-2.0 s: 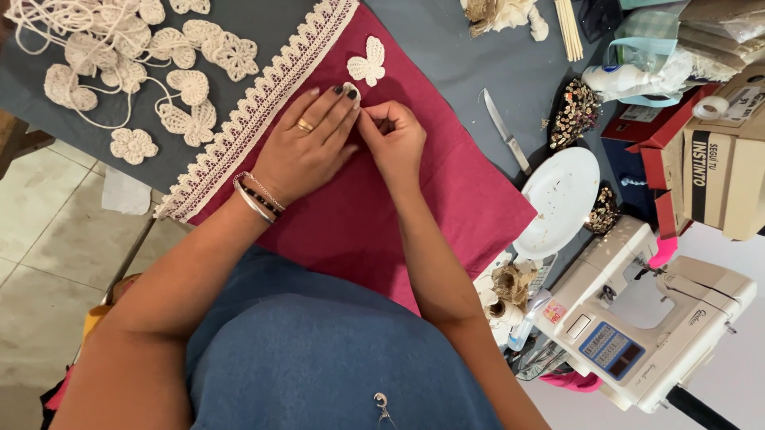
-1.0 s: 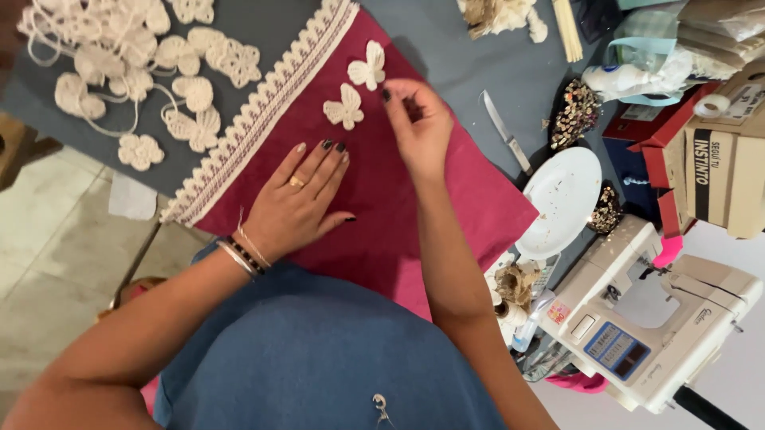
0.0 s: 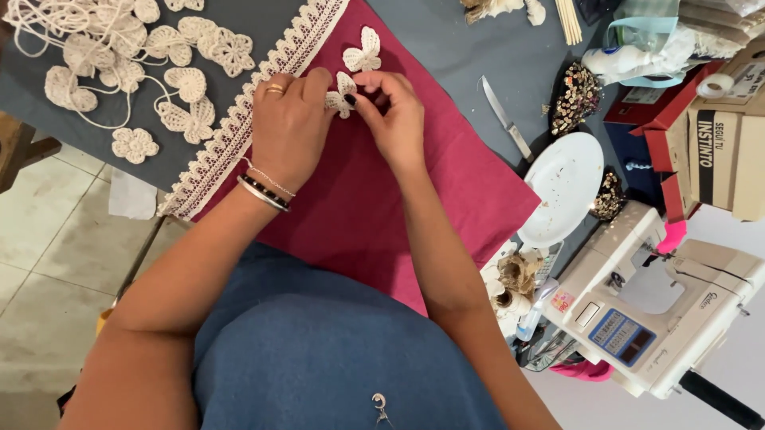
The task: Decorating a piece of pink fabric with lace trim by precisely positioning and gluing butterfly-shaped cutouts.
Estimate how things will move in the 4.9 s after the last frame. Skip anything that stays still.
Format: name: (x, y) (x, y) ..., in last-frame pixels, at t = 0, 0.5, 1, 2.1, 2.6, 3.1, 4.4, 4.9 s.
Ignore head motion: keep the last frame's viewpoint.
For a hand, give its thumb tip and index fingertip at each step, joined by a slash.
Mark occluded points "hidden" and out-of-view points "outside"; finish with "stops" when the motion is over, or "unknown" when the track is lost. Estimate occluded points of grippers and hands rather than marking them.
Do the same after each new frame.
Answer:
white crochet butterfly: (363, 51) (363, 51) (363, 51) (458, 221) (537, 348) (553, 398) (571, 426) (569, 425)
black hot glue gun: hidden hidden hidden (536, 345) (536, 345) (536, 345) (532, 424) (531, 426)
left hand: (330, 111)/(324, 90) (315, 102)/(325, 85) (320, 104)/(317, 85) (436, 256)/(431, 206) (519, 349)/(535, 334) (532, 366)/(544, 380) (553, 405)/(556, 408) (552, 405)/(554, 407)
right hand: (355, 96)/(355, 84) (357, 101)/(353, 93) (365, 97)/(369, 80) (456, 218)/(464, 206) (514, 334)/(518, 325) (539, 383)/(561, 377) outside/(531, 419) outside/(528, 423)

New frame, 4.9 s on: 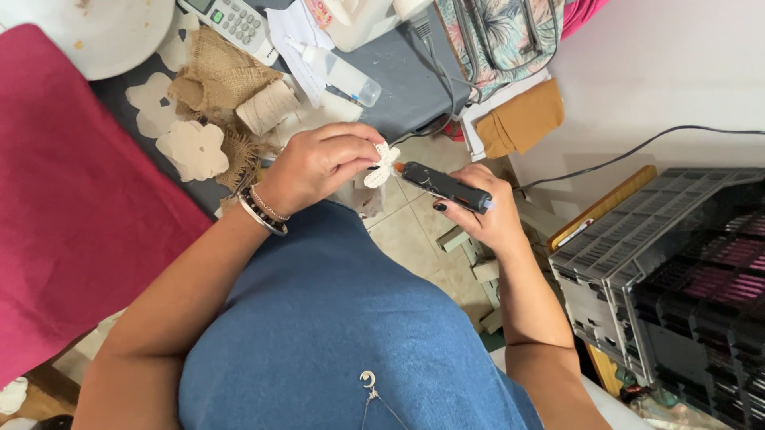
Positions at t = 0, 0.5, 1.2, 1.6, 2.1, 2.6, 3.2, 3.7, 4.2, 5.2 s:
white crochet butterfly: (382, 165) (375, 167) (134, 202) outside outside outside outside outside stops
black hot glue gun: (445, 186) (438, 192) (410, 78) stops
left hand: (375, 159)/(380, 158) (368, 161)/(371, 160) (142, 215)/(135, 205) outside outside outside outside outside outside outside
right hand: (436, 203)/(444, 185) (428, 209)/(438, 184) (281, 135)/(274, 132) outside outside outside outside outside outside outside

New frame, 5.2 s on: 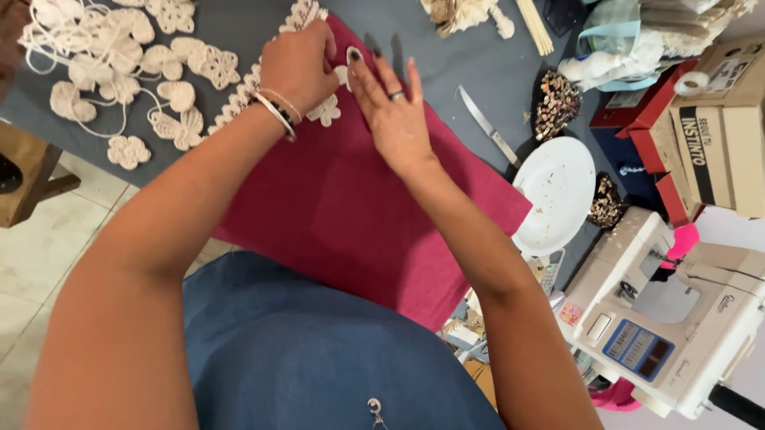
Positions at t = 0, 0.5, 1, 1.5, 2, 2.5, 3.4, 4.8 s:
pink fabric with lace trim: (349, 182) (349, 182) (350, 183) (352, 188) (346, 177) (354, 191) (337, 179) (422, 245)
left hand: (322, 72)/(329, 59) (251, 125)/(253, 107) (220, 175)/(224, 154) (240, 274)/(233, 274) (196, 220)/(154, 208) (245, 277)/(254, 270) (183, 253)/(163, 242) (258, 299)/(230, 334)
right hand: (378, 103)/(350, 71) (376, 102)/(352, 74) (363, 86)/(356, 72) (452, 161)/(458, 162) (386, 75)/(368, 47) (364, 43)/(373, 34) (397, 58)/(393, 40) (618, 165)/(608, 158)

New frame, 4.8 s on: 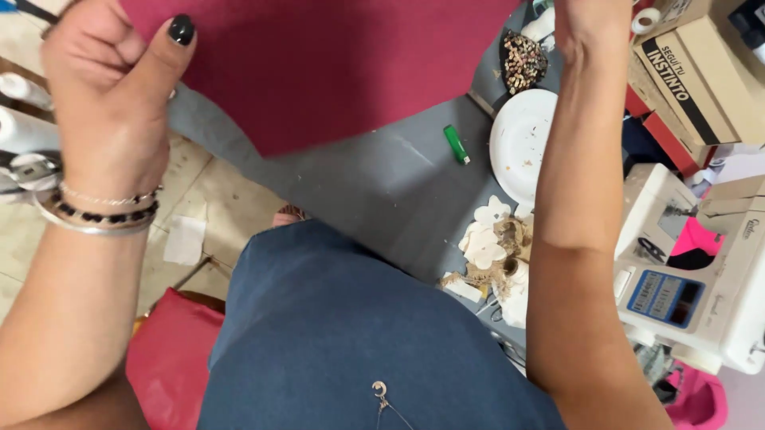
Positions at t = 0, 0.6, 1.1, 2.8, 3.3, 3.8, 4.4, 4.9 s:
pink fabric with lace trim: (335, 48) (323, 150) (321, 150) (373, 144) (244, 128) outside outside outside
white crochet butterfly: hidden (370, 165) (369, 170) (405, 141) (309, 74) outside outside outside
white crochet butterfly: hidden (404, 169) (401, 174) (438, 142) (369, 61) outside outside outside
left hand: (188, 17)/(171, 48) (235, 218)/(227, 210) (242, 133)/(233, 118) (263, 137)/(262, 109) outside outside outside (81, 195)/(80, 195)
right hand: (525, 25)/(515, 22) (420, 225)/(420, 220) (430, 155)/(423, 154) (424, 158)/(428, 144) (347, 81)/(341, 52) outside outside (279, 160)/(279, 162)

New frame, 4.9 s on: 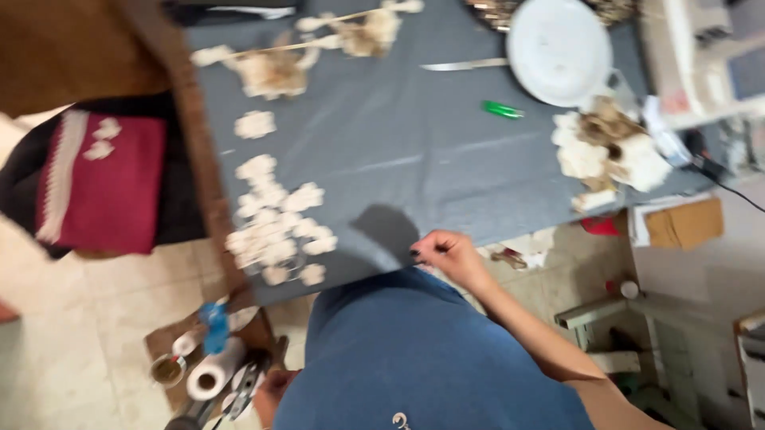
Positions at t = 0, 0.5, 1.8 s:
left hand: (299, 376)/(297, 376) (529, 256)/(533, 251) (552, 250)/(549, 246)
right hand: (416, 251)/(415, 251) (568, 251)/(560, 242) (631, 357)/(627, 364)

